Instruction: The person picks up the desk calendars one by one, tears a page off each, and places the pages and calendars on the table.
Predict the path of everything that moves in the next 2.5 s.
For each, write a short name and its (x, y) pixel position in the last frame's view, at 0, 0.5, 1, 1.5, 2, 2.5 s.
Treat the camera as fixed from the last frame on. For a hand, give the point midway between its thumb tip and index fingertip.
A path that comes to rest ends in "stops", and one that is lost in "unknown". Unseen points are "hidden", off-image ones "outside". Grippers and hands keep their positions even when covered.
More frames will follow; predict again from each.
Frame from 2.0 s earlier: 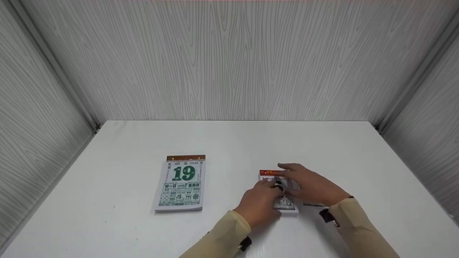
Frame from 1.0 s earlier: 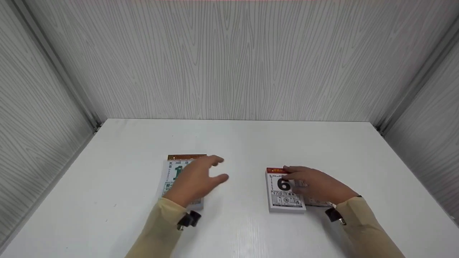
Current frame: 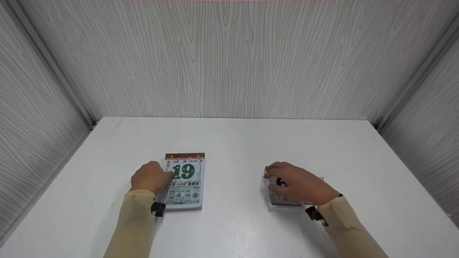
large green calendar with gold binding: (182, 181) (182, 181) (183, 180) (188, 178) (196, 175) (205, 173)
calendar page with green 19: (182, 183) (182, 182) (183, 182) (188, 180) (196, 177) (205, 176)
left hand: (164, 172) (165, 172) (166, 172) (171, 161) (183, 155) (191, 152)
right hand: (264, 180) (238, 183) (237, 187) (239, 186) (240, 184) (244, 177)

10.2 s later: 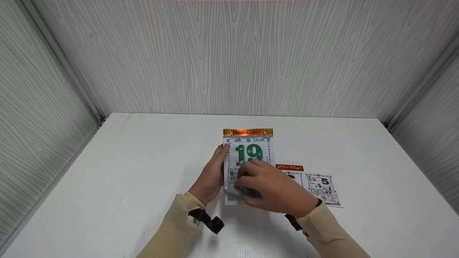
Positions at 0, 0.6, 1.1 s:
left hand: (226, 138) (225, 143) (229, 152)
right hand: (235, 188) (240, 177) (248, 160)

